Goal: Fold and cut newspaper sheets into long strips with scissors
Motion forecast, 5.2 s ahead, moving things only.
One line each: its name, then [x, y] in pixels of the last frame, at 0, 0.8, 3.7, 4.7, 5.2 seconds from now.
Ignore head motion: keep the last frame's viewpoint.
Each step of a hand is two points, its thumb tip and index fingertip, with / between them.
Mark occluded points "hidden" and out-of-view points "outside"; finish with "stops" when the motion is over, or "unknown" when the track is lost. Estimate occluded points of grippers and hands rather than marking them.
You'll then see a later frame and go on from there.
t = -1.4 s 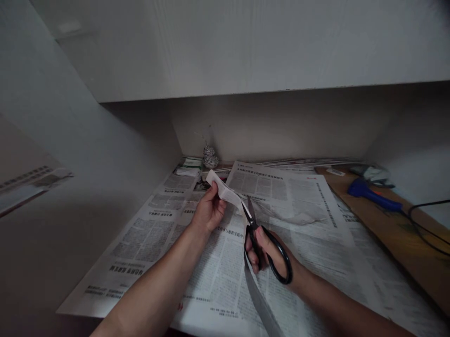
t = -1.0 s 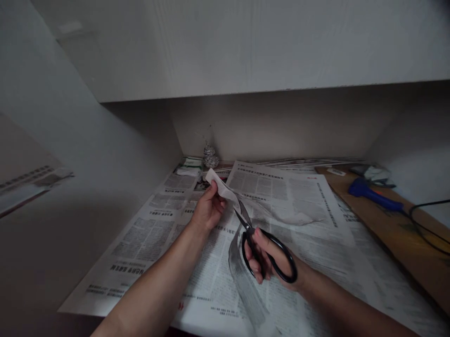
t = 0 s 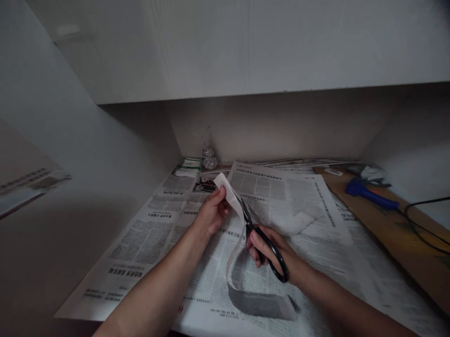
black-handled scissors: [253, 230] [260, 227] [266, 214] [317, 211] [410, 237]
long newspaper strip: [232, 267] [218, 273] hidden [156, 231] [156, 231]
left hand: [228, 186]/[229, 190] [248, 204]/[247, 208] unknown
right hand: [249, 231]/[252, 248] [260, 221]/[250, 241] [252, 216]/[265, 226] [312, 216]/[320, 222] [409, 239]/[410, 239]

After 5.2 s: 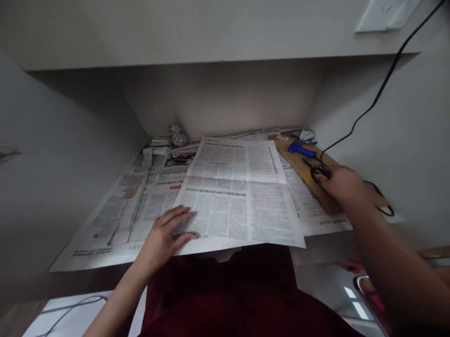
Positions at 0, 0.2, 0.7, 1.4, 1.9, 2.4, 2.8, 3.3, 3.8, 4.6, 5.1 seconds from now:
newspaper sheet: [237, 189] [237, 189] [235, 186] [232, 184] [226, 183] [228, 182] [228, 183] [226, 182] [225, 182] [226, 182] [229, 182]
left hand: [193, 234]/[193, 214] [195, 241]/[194, 214] [222, 237]/[222, 215] [196, 226]/[207, 221] [199, 226]/[210, 221] [198, 222]/[203, 221] [190, 215]/[183, 213] [187, 213]/[180, 213] [180, 214]/[176, 219] [181, 214]/[168, 227] [178, 215]/[169, 226]
right hand: [316, 172]/[318, 173] [281, 219]/[279, 199] [283, 238]/[269, 229] [288, 220]/[274, 219] [275, 220]/[261, 216] [268, 218]/[261, 219] [275, 208]/[276, 213] [272, 206]/[279, 212] [272, 207]/[279, 212] [271, 205]/[282, 209] [272, 203]/[283, 208]

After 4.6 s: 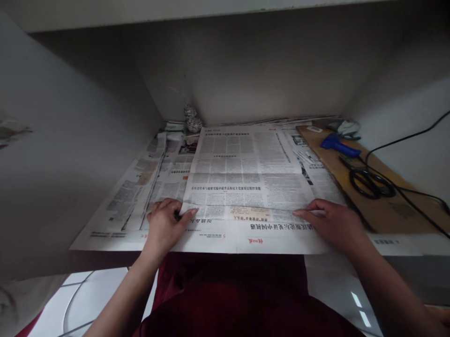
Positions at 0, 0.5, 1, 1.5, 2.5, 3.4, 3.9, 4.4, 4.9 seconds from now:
left hand: [193, 208]/[180, 220] [190, 208]/[180, 219] [189, 208]/[182, 216] [189, 209]/[182, 214] [190, 209]/[176, 221] [182, 211]/[177, 210] [177, 222]/[197, 213] [223, 256]/[223, 214] [237, 261]/[229, 214]
right hand: [295, 209]/[307, 216] [295, 208]/[309, 214] [295, 207]/[308, 214] [306, 206]/[314, 215] [301, 206]/[309, 213] stops

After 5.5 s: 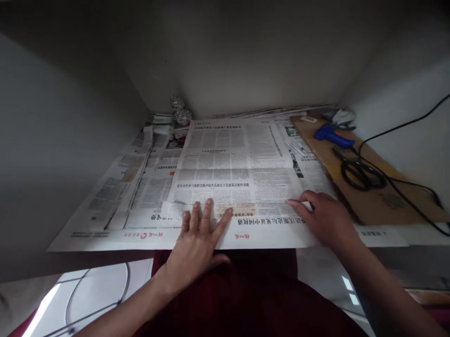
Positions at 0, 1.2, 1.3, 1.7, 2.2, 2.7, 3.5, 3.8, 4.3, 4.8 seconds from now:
left hand: [225, 258]/[231, 210] [214, 237]/[236, 212] [210, 234]/[231, 211] [216, 235]/[237, 212] [213, 235]/[234, 213] [186, 237]/[194, 205] [234, 267]/[230, 213] [200, 251]/[193, 206] [209, 251]/[204, 208] [203, 232]/[204, 202]
right hand: [290, 200]/[300, 207] [244, 248]/[239, 213] [224, 260]/[224, 217] [242, 251]/[245, 212] [290, 241]/[295, 205] [296, 239]/[301, 207] [249, 252]/[245, 215] [289, 244]/[298, 207] [277, 241]/[284, 207] [283, 234]/[282, 204]

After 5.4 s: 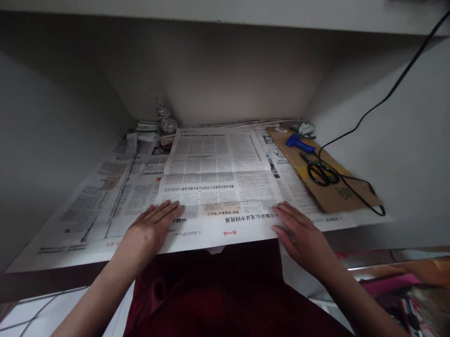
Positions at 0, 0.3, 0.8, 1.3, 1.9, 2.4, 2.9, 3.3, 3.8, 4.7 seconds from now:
black-handled scissors: [318, 169] [318, 169] [318, 169] [318, 169] [318, 169] [317, 169] [305, 175] [257, 248] [238, 239] [237, 240]
newspaper sheet: [217, 176] [215, 176] [212, 171] [207, 174] [220, 167] [198, 176] [190, 176] stops
left hand: [163, 224]/[182, 208] [154, 221]/[175, 206] [144, 200]/[159, 188] [147, 196]/[143, 178] [203, 208]/[201, 192] [196, 211]/[188, 197] [202, 223]/[193, 205] [204, 226]/[194, 205] [206, 230]/[195, 203] [206, 230]/[195, 203]
right hand: [277, 227]/[271, 207] [273, 229]/[265, 212] [253, 246]/[239, 233] outside/[213, 332] unknown

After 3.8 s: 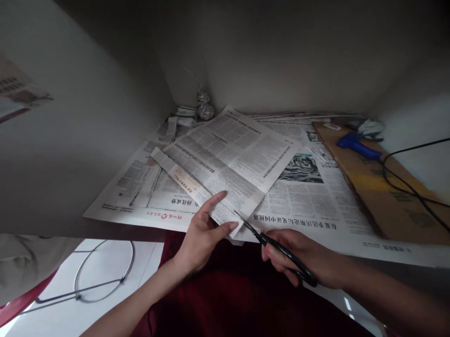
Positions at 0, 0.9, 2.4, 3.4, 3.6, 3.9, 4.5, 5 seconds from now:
black-handled scissors: [267, 241] [266, 241] [251, 223] [247, 216] [246, 218] [246, 221] [240, 214] [243, 216]
left hand: [237, 223]/[225, 193] [236, 223]/[226, 193] [218, 208]/[213, 188] [215, 204]/[211, 186] [214, 204]/[210, 186] [214, 205]/[211, 187] [216, 208]/[213, 188] [207, 200]/[205, 183]
right hand: [260, 249]/[267, 262] [254, 255]/[274, 257] [238, 232]/[250, 244] [233, 221]/[248, 240] [231, 224]/[247, 238] [231, 232]/[251, 237] [225, 224]/[254, 240] [230, 229]/[255, 233]

